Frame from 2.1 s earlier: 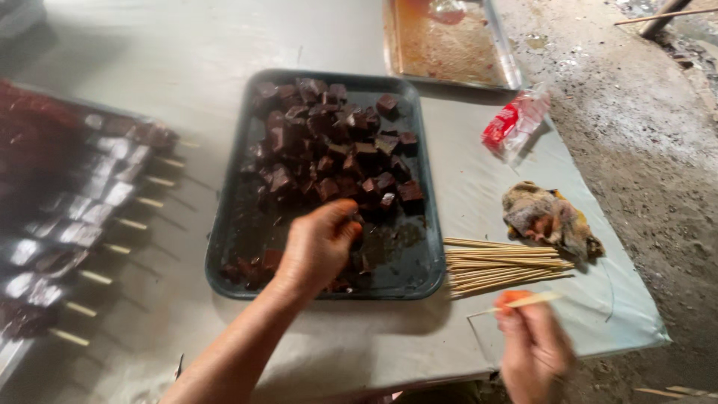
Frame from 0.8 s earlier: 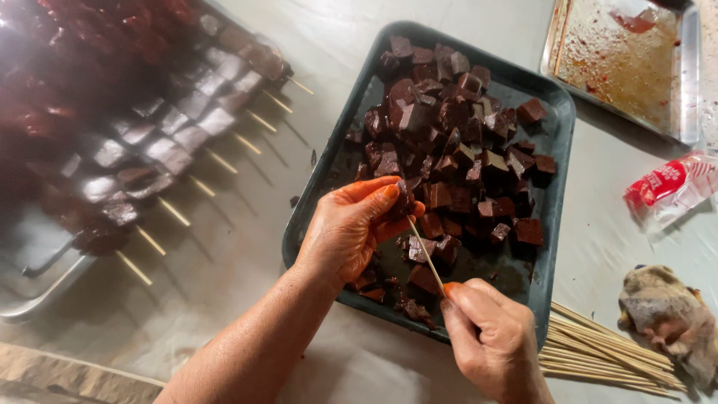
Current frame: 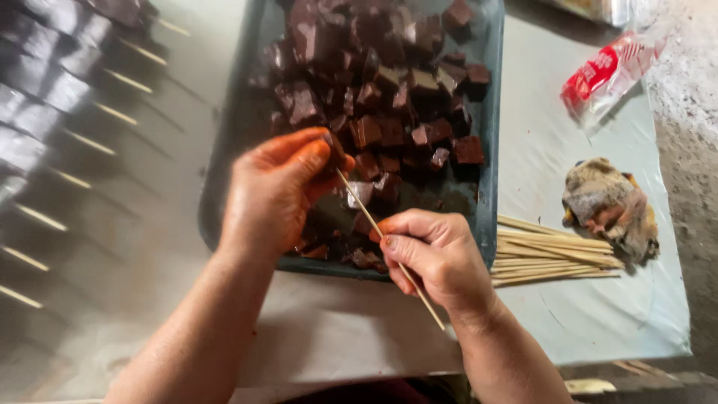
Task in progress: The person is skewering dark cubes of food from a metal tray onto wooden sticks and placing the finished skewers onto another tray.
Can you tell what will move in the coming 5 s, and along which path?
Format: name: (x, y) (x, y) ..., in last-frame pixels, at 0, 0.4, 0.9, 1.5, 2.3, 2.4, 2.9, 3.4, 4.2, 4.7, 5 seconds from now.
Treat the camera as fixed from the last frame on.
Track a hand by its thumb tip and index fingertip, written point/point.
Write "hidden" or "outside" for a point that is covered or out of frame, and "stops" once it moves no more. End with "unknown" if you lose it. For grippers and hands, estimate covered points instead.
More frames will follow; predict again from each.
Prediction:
wooden skewer: (389, 247) (353, 197) (348, 174) (350, 190) (383, 140) (401, 121) (393, 118) (342, 170) (332, 193) stops
dark red food cube: (359, 194) (359, 194) (359, 194) (359, 194) (359, 194) (359, 194) (349, 182) (263, 123) (245, 117) (254, 118) (271, 123)
flat dark red food piece: (332, 151) (286, 117) (326, 159) (281, 138) (256, 153) (253, 155) (238, 165) stops
left hand: (318, 147)/(326, 134) (269, 115)/(281, 98) (304, 139)/(320, 135) (280, 118)/(289, 110) (277, 122)/(279, 109) (293, 147)/(290, 140) (342, 198)/(351, 165) (238, 99)/(262, 88) (216, 90)/(239, 75) (229, 93)/(250, 78) (245, 99)/(259, 79)
right hand: (389, 242)/(376, 241) (387, 237)/(373, 238) (389, 225)/(377, 218) (394, 234)/(386, 227) (429, 214)/(425, 203) (440, 205)/(439, 194) (438, 202)/(435, 192) (406, 233)/(401, 229) (400, 252)/(391, 244) (390, 254)/(383, 241) (384, 253)/(378, 242)

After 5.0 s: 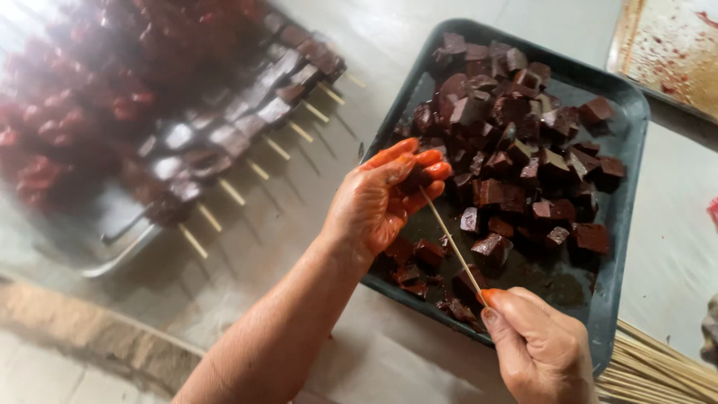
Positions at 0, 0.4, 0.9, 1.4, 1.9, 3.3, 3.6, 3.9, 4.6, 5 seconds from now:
wooden skewer: (451, 240) (460, 193) (570, 167) (544, 176) (535, 186) (465, 221) (464, 222) (462, 224) (468, 202) (540, 186)
dark red food cube: (413, 177) (474, 225) (576, 217) (557, 226) (553, 230) (499, 264) (494, 264) (485, 262) (496, 245) (555, 237)
large dark red food cube: (466, 283) (466, 283) (468, 280) (471, 277) (473, 273) (408, 144) (417, 149) (427, 154) (475, 217) (535, 202)
left hand: (404, 157)/(414, 143) (464, 201)/(476, 189) (462, 287)/(485, 283) (474, 285)/(484, 260) (478, 282)/(491, 271) (394, 130)/(409, 130) (406, 136)/(415, 131) (416, 144)/(426, 138) (477, 205)/(483, 196) (401, 182)/(412, 162)
right hand: (492, 313)/(487, 300) (499, 286)/(488, 273) (589, 260)/(584, 250) (575, 263)/(574, 254) (569, 268)/(568, 261) (533, 303)/(527, 291) (525, 303)/(521, 290) (511, 300)/(506, 290) (514, 286)/(505, 279) (572, 281)/(569, 269)

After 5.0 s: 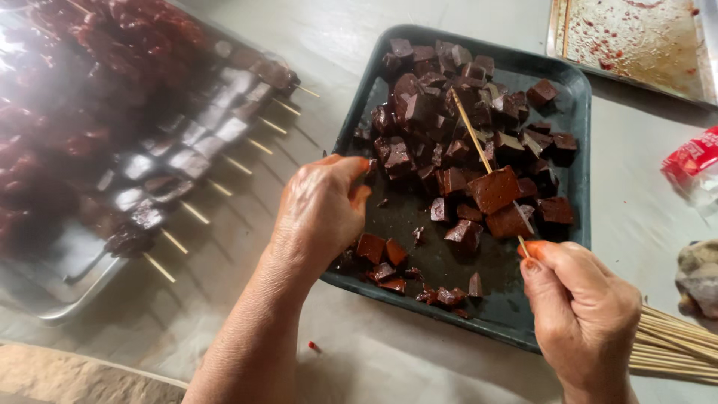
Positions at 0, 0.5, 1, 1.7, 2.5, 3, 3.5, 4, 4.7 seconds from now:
wooden skewer: (490, 174) (469, 187) (427, 217) (423, 216) (418, 221) (425, 209) (463, 200) (437, 204) (426, 212)
dark red food cube: (510, 221) (492, 228) (461, 254) (458, 254) (452, 260) (455, 244) (492, 239) (472, 240) (461, 249)
large dark red food cube: (495, 190) (473, 199) (437, 231) (435, 231) (429, 236) (432, 223) (471, 212) (448, 217) (439, 225)
flat dark red food piece: (342, 203) (337, 199) (355, 152) (356, 154) (374, 162) (422, 202) (458, 189) (431, 197) (421, 206)
small dark red food slice: (396, 251) (396, 251) (396, 251) (396, 251) (396, 251) (396, 251) (403, 243) (370, 174) (359, 149)
left hand: (359, 186)/(367, 166) (350, 210)/(356, 207) (335, 135)/(353, 134) (340, 138)/(352, 135) (362, 156)/(361, 134) (418, 192)/(397, 160) (403, 258)/(418, 254) (364, 148)/(379, 154) (349, 145)/(361, 137)
right hand: (532, 262)/(528, 251) (520, 266)/(517, 256) (492, 286)/(492, 273) (491, 284)/(487, 276) (484, 291)/(480, 282) (481, 285)/(476, 277) (522, 273)/(520, 262) (502, 274)/(503, 264) (494, 280)/(491, 271)

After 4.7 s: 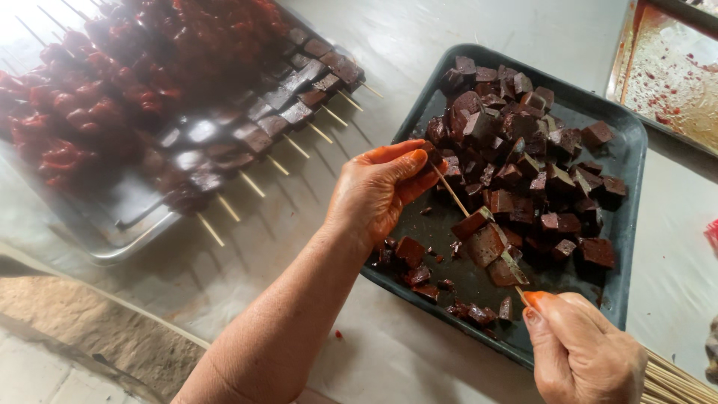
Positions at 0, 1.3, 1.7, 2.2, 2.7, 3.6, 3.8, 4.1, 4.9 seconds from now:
wooden skewer: (477, 230) (533, 209) (543, 204) (511, 215) (488, 224) (479, 233) (480, 234) (482, 234) (484, 240)
dark red food cube: (507, 272) (559, 253) (565, 246) (539, 256) (519, 265) (512, 274) (511, 279) (517, 284) (522, 285)
large dark red food cube: (488, 245) (541, 223) (548, 215) (519, 229) (497, 237) (491, 248) (491, 252) (496, 255) (498, 257)
flat dark red food piece: (472, 223) (532, 198) (538, 192) (506, 206) (482, 215) (475, 226) (476, 230) (479, 232) (480, 236)
small dark red food slice: (430, 157) (524, 180) (530, 175) (495, 190) (471, 202) (464, 212) (464, 215) (468, 219) (468, 223)
ragged dark red food chunk: (409, 251) hidden (415, 243) (427, 219) (420, 165) (431, 161) (437, 162) (428, 155) (422, 162)
left hand: (414, 152)/(424, 147) (436, 258)/(456, 223) (406, 254)/(412, 255) (427, 231)/(443, 221) (411, 153)/(420, 148) (420, 151)/(430, 144) (423, 154)/(430, 145) (413, 149)/(422, 142) (409, 146)/(423, 143)
right hand: (537, 308)/(535, 299) (587, 297)/(575, 294) (592, 284)/(588, 275) (568, 295)/(566, 288) (551, 303)/(553, 291) (543, 311)/(541, 299) (541, 315)/(542, 304) (548, 323)/(551, 311) (555, 319)/(559, 309)

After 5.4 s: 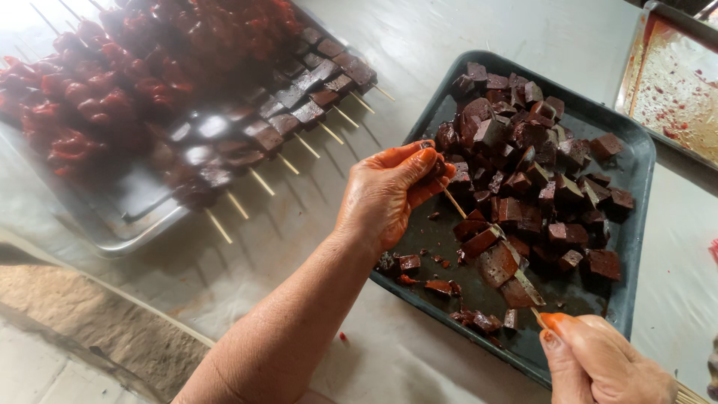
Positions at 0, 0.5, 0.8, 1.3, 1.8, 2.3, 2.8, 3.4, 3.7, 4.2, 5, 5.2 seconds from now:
wooden skewer: (486, 245) (473, 242) (477, 246) (555, 215) (551, 216) (523, 226) (520, 230) (495, 237) (494, 239) (494, 243) (493, 241) (498, 246)
dark red food cube: (521, 292) (497, 289) (498, 287) (572, 263) (575, 263) (552, 267) (550, 272) (530, 278) (527, 281) (529, 285) (520, 281) (524, 288)
large dark red food cube: (498, 264) (479, 259) (481, 257) (560, 229) (556, 230) (530, 239) (527, 243) (504, 252) (505, 254) (505, 258) (502, 256) (504, 262)
flat dark red food piece: (481, 242) (468, 236) (469, 236) (550, 204) (545, 206) (516, 215) (513, 219) (487, 228) (488, 233) (488, 235) (487, 232) (490, 241)
small dark red food slice: (470, 228) (459, 220) (462, 220) (542, 187) (536, 189) (507, 200) (503, 205) (477, 215) (476, 218) (477, 221) (477, 218) (478, 227)
ragged dark red food chunk: (432, 165) (441, 177) (447, 188) (534, 164) (527, 168) (495, 179) (491, 185) (465, 194) (463, 199) (466, 202) (467, 199) (466, 209)
small dark food cube: (409, 263) (409, 263) (409, 263) hidden hidden hidden hidden (437, 175) (437, 165) (443, 168) (458, 179) (457, 188)
left hand: (425, 151)/(433, 147) (437, 160)/(443, 155) (441, 165)/(450, 164) (427, 250)/(439, 232) (405, 248)/(410, 248) (437, 242)/(433, 234) (446, 221)/(443, 220) (424, 155)/(437, 153) (422, 156)/(430, 150) (438, 164)/(442, 155) (443, 174)/(450, 160) (439, 168)/(455, 166)
right hand: (554, 327)/(555, 319) (525, 326)/(524, 313) (524, 325)/(522, 310) (599, 308)/(589, 298) (607, 306)/(600, 297) (587, 309)/(578, 299) (581, 315)/(576, 305) (563, 317)/(561, 303) (562, 319)/(562, 305) (566, 321)/(564, 309) (551, 322)/(546, 308) (556, 323)/(550, 307)

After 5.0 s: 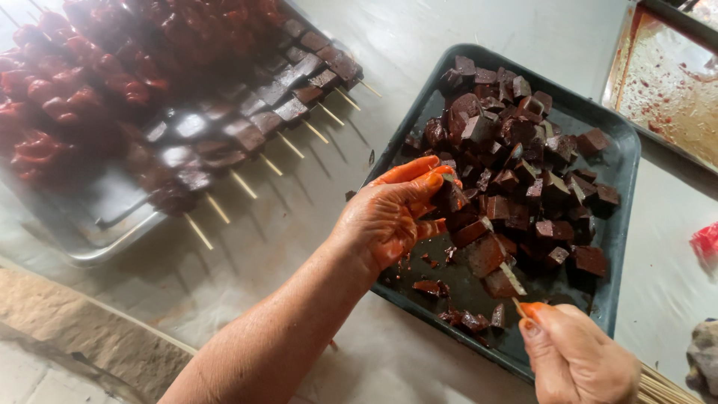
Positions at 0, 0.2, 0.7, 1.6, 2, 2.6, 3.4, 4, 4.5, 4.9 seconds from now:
wooden skewer: (478, 241) (482, 247) (578, 214) (542, 218) (544, 221) (536, 221) (547, 220) (550, 224) (547, 224) (528, 226)
dark red food cube: (504, 282) (507, 288) (602, 266) (572, 265) (572, 268) (565, 266) (577, 267) (579, 268) (578, 268) (561, 267)
large dark red food cube: (486, 256) (489, 262) (588, 233) (551, 234) (552, 237) (542, 235) (554, 235) (556, 236) (554, 236) (536, 237)
flat dark red food piece: (471, 232) (474, 241) (577, 206) (536, 210) (538, 213) (530, 211) (541, 211) (544, 213) (540, 212) (521, 216)
small dark red food slice: (462, 218) (463, 227) (568, 190) (527, 195) (531, 197) (520, 198) (533, 195) (534, 198) (532, 197) (510, 202)
ragged dark red food chunk: (452, 199) (451, 209) (557, 165) (514, 174) (519, 176) (508, 176) (521, 176) (524, 178) (521, 178) (497, 182)
small dark food cube: (444, 180) (443, 189) (547, 146) (501, 156) (507, 159) (496, 160) (511, 158) (514, 160) (509, 160) (487, 167)
left hand: (429, 174)/(436, 160) (424, 168)/(440, 166) (494, 312)/(525, 298) (444, 337)/(459, 333) (430, 267)/(429, 262) (456, 281)/(458, 270) (469, 251)/(472, 247) (488, 266)/(503, 251) (460, 239)/(469, 232) (463, 247)/(470, 243)
right hand: (534, 322)/(529, 308) (538, 322)/(532, 307) (631, 312)/(628, 300) (604, 307)/(600, 299) (602, 307)/(599, 298) (598, 307)/(593, 300) (607, 308)/(601, 300) (609, 310)/(604, 303) (608, 310)/(604, 303) (593, 311)/(586, 300)

